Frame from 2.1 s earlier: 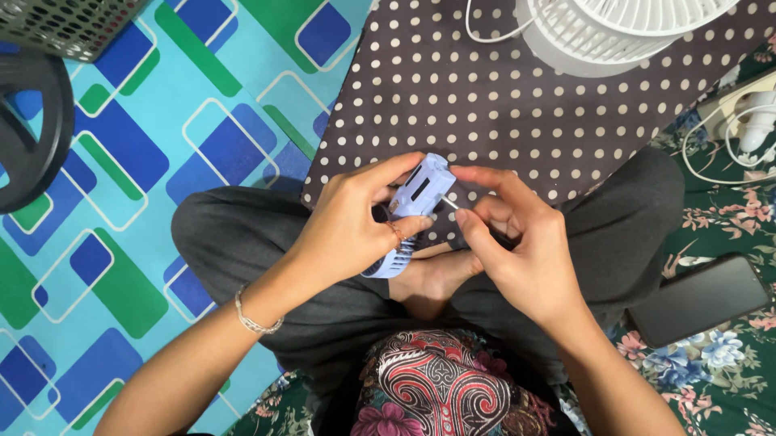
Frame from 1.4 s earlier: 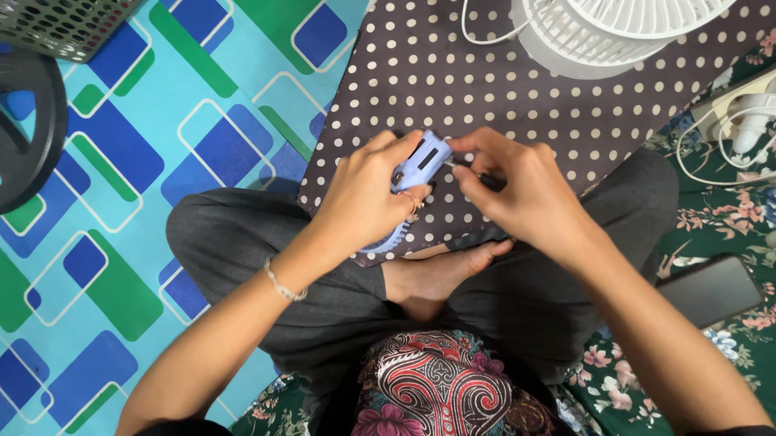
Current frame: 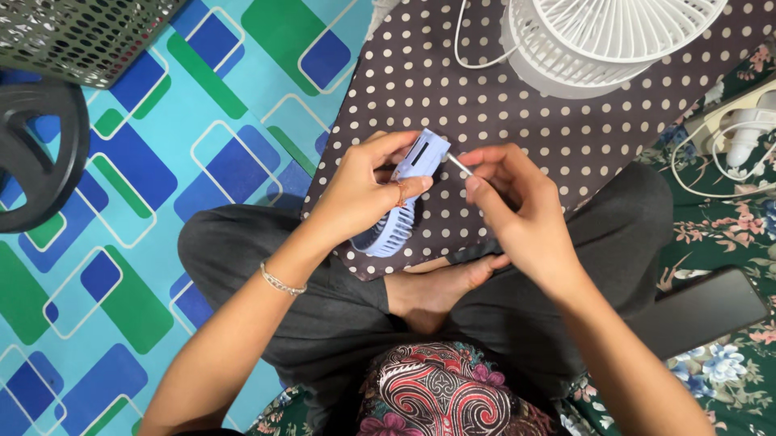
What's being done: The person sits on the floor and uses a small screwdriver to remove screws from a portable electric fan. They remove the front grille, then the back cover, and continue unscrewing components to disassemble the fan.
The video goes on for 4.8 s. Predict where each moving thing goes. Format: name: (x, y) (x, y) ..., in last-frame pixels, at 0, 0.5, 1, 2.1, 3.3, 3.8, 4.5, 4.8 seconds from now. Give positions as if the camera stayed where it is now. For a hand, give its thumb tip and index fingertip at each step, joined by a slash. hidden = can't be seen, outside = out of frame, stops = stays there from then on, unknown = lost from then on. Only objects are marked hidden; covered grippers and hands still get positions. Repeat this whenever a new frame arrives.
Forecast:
small blue handheld fan: (403, 196) (417, 203) (418, 180) (432, 158) (428, 144) (427, 153) (421, 135) (425, 141)
small black screwdriver: (478, 182) (482, 201) (462, 180) (450, 169) hidden hidden hidden (538, 174)
left hand: (431, 184)/(424, 133) (439, 197)/(426, 140) (432, 189)/(426, 139) (435, 174)/(428, 131) (431, 161)/(424, 121) (428, 170)/(427, 129) (424, 151)/(424, 108) (414, 144)/(388, 63)
right hand: (471, 186)/(467, 169) (465, 194)/(471, 184) (464, 183)/(463, 180) (458, 166)/(458, 168) (458, 142)/(455, 143) (451, 132)/(462, 140) (447, 133)/(453, 134) (533, 157)/(527, 135)

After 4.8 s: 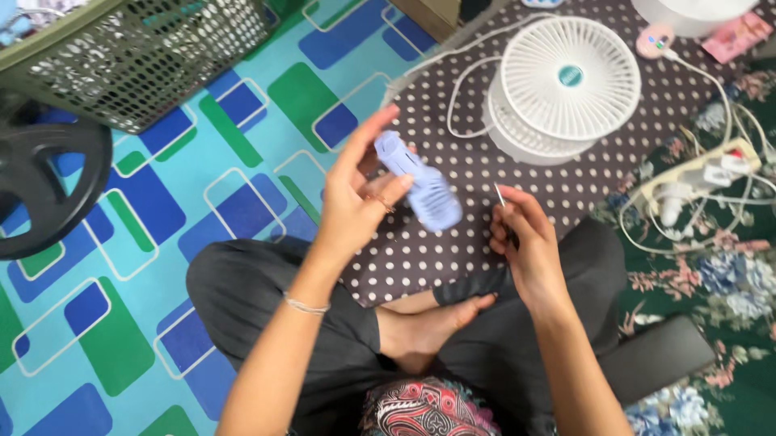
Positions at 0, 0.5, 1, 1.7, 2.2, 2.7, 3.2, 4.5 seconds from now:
small blue handheld fan: (418, 182) (423, 200) (429, 208) (431, 197) (429, 197) (410, 145) (398, 136) (398, 137)
small black screwdriver: (507, 218) (468, 212) (476, 206) (478, 196) (475, 188) (457, 190) (451, 197) (438, 188)
left hand: (409, 184)/(392, 121) (395, 216)/(385, 177) (422, 232)/(408, 196) (424, 220)/(407, 194) (422, 215)/(404, 192) (393, 164)/(403, 160) (391, 158)/(414, 160) (404, 171)/(401, 174)
right hand: (503, 204)/(497, 186) (460, 208)/(465, 195) (463, 201)/(469, 197) (454, 185)/(471, 191) (452, 180)/(469, 183) (419, 187)/(451, 183) (415, 193)/(446, 188) (419, 188)/(437, 189)

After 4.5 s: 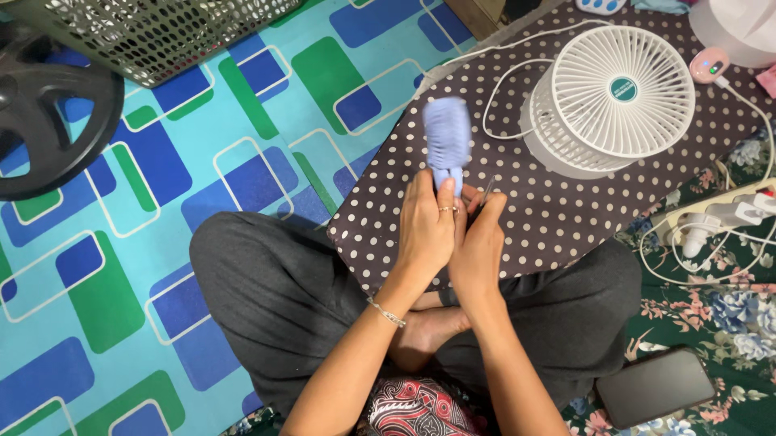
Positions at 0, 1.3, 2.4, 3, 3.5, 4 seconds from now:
small blue handheld fan: (447, 148) (422, 157) (439, 154) (448, 155) (446, 160) (438, 161)
small black screwdriver: (479, 203) (474, 218) (484, 213) (481, 212) (485, 224) (478, 222)
left hand: (449, 182)/(442, 184) (442, 182)/(437, 168) (453, 185)/(446, 165) (460, 190)/(453, 168) (465, 191)/(455, 172) (461, 188)/(451, 178)
right hand: (460, 200)/(477, 204) (464, 207)/(467, 213) (472, 204)/(469, 194) (469, 208)/(465, 182) (476, 212)/(475, 184) (472, 210)/(476, 185)

